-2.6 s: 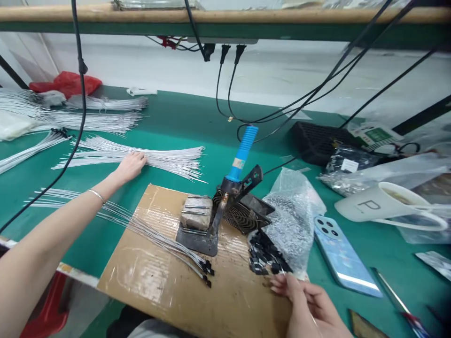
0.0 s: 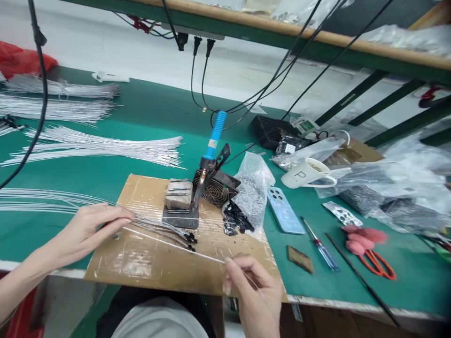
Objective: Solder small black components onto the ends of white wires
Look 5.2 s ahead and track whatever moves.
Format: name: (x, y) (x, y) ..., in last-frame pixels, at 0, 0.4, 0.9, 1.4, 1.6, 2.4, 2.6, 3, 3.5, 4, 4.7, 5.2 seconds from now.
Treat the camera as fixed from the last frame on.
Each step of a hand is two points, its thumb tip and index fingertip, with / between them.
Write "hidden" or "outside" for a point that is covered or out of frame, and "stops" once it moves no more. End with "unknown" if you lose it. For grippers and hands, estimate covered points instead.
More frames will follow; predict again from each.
pair of white wires: (130, 230) (133, 234) (137, 236) (122, 203) (111, 212) (127, 209) stops
thin solder wire: (248, 277) (233, 273) (237, 263) (218, 265) (207, 262) (216, 259) (213, 258) (223, 238) (214, 245) (214, 241) stops
left hand: (124, 218)/(131, 223) (125, 227)/(142, 227) (119, 234)/(147, 233) (101, 168)/(90, 178) (145, 221)/(157, 214) (188, 240)/(185, 253) (191, 241)/(190, 250) (189, 232)/(185, 242) (189, 230)/(186, 241) (189, 230)/(186, 242) (190, 233)/(185, 246) (188, 234)/(186, 244)
right hand: (226, 256)/(229, 275) (215, 254)/(220, 278) (224, 248)/(227, 270) (201, 246)/(203, 265) (190, 246)/(192, 264) (199, 241)/(199, 252) (198, 242)/(196, 249) (236, 233)/(210, 235) (197, 233)/(190, 230) (195, 232)/(193, 234) (197, 232)/(195, 243) (198, 230)/(196, 239)

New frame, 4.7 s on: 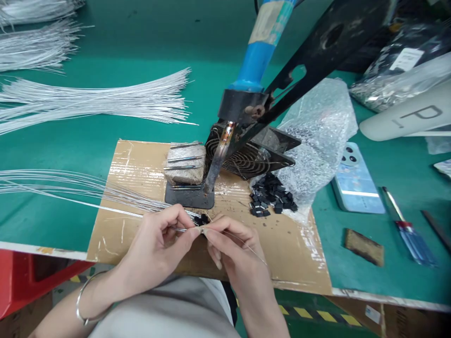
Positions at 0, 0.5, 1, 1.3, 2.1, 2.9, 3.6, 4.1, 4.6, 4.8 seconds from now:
pair of white wires: (95, 207) (95, 206) (94, 220) (93, 221) (95, 212) (95, 220) (98, 218) (94, 214) (97, 204) (99, 203)
thin solder wire: (243, 244) (239, 244) (233, 240) (234, 242) (239, 243) (240, 247) (294, 266) (308, 265) (253, 240) (249, 245)
small black component: hidden hidden hidden hidden hidden hidden (261, 213) (267, 215) (211, 221) (206, 220)
left hand: (197, 225)/(190, 241) (194, 224)/(192, 236) (194, 220)/(191, 233) (192, 219)/(191, 233) (191, 225)/(193, 237) (191, 221)/(193, 234) (186, 216)/(190, 223) (188, 216)/(191, 222) (195, 218)/(198, 229) (196, 218)/(201, 231)
right hand: (207, 227)/(205, 238) (208, 225)/(206, 235) (211, 224)/(203, 223) (205, 225)/(200, 223) (205, 225)/(204, 240) (208, 225)/(200, 230) (262, 216)/(263, 214) (266, 217)/(271, 218) (215, 216)/(213, 217) (210, 218)/(206, 217)

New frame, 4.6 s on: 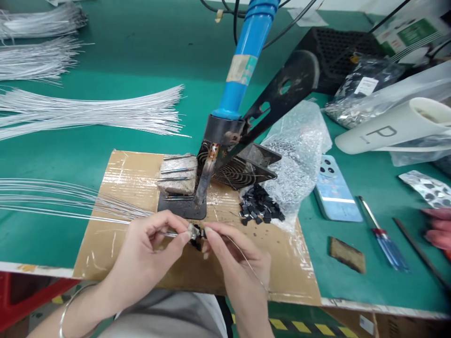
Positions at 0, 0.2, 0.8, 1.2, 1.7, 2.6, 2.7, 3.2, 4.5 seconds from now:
pair of white wires: (88, 217) (90, 216) (92, 215) (92, 214) (91, 210) (96, 204) stops
thin solder wire: (241, 252) (238, 257) (237, 261) (241, 267) (207, 265) (232, 248) stops
small black component: (202, 233) (198, 232) (196, 231) (195, 229) (193, 222) (197, 211) stops
left hand: (187, 230)/(189, 241) (188, 230)/(192, 242) (187, 230)/(190, 243) (189, 228)/(189, 239) (187, 220)/(188, 228) (187, 209)/(189, 217) (187, 208)/(189, 216) stops
right hand: (206, 227)/(204, 228) (201, 230)/(197, 229) (200, 233)/(195, 229) (224, 228)/(207, 216) (199, 247)/(202, 267) (212, 221)/(213, 237) stops

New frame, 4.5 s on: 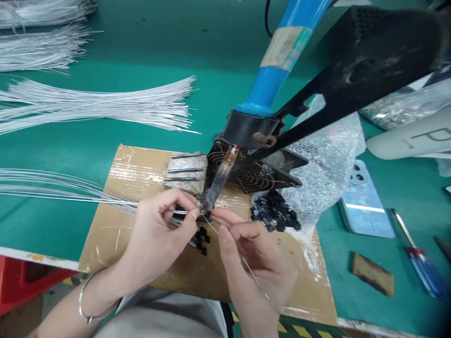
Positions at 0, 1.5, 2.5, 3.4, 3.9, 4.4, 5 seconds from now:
thin solder wire: (244, 261) (241, 260) (239, 263) (239, 263) stops
left hand: (195, 210)/(197, 218) (193, 211)/(197, 221) (192, 213)/(196, 224) stops
right hand: (222, 226)/(224, 244) (218, 226)/(221, 243) (216, 230)/(220, 243) (213, 229)/(217, 238) (213, 228)/(215, 239) stops

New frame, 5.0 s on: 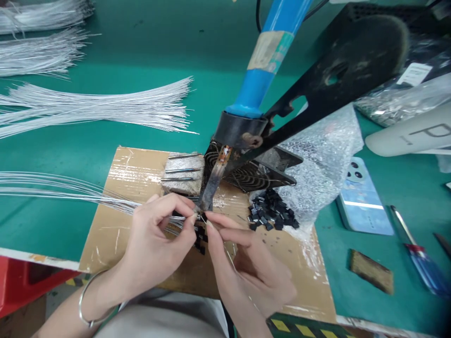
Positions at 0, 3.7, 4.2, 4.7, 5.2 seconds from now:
pair of white wires: hidden hidden (59, 131) (21, 213) (70, 259)
thin solder wire: (232, 263) hidden hidden hidden outside
left hand: (189, 215)/(194, 226) (130, 141)/(131, 129) (90, 125)/(93, 116) (46, 217)/(76, 215) (66, 261)/(76, 280)

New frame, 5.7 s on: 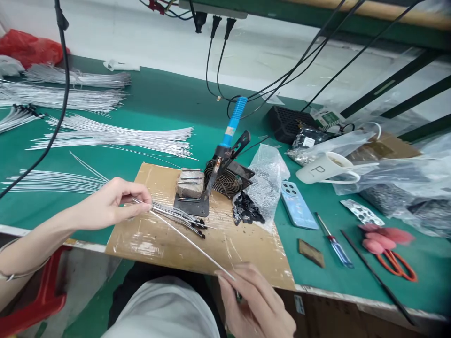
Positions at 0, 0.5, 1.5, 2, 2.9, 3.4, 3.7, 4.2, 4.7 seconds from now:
pair of white wires: (144, 207) (145, 205) (145, 212) (135, 196) (141, 197) stops
thin solder wire: (234, 266) (237, 254) (231, 254) (227, 247) (228, 243) (239, 237) (232, 237) (233, 238) (231, 234)
left hand: (152, 204)/(144, 215) (156, 206)/(149, 216) (161, 219)/(154, 229) (200, 229)/(201, 242) (202, 224)/(200, 234) (201, 217)/(199, 226) (202, 217)/(200, 227) (205, 218)/(203, 227) (202, 220)/(199, 231)
right hand: (224, 269)/(220, 277) (219, 270)/(214, 276) (213, 246)/(215, 263) (208, 229)/(204, 242) (213, 223)/(209, 236) (226, 220)/(214, 227) (209, 221)/(205, 226) stops

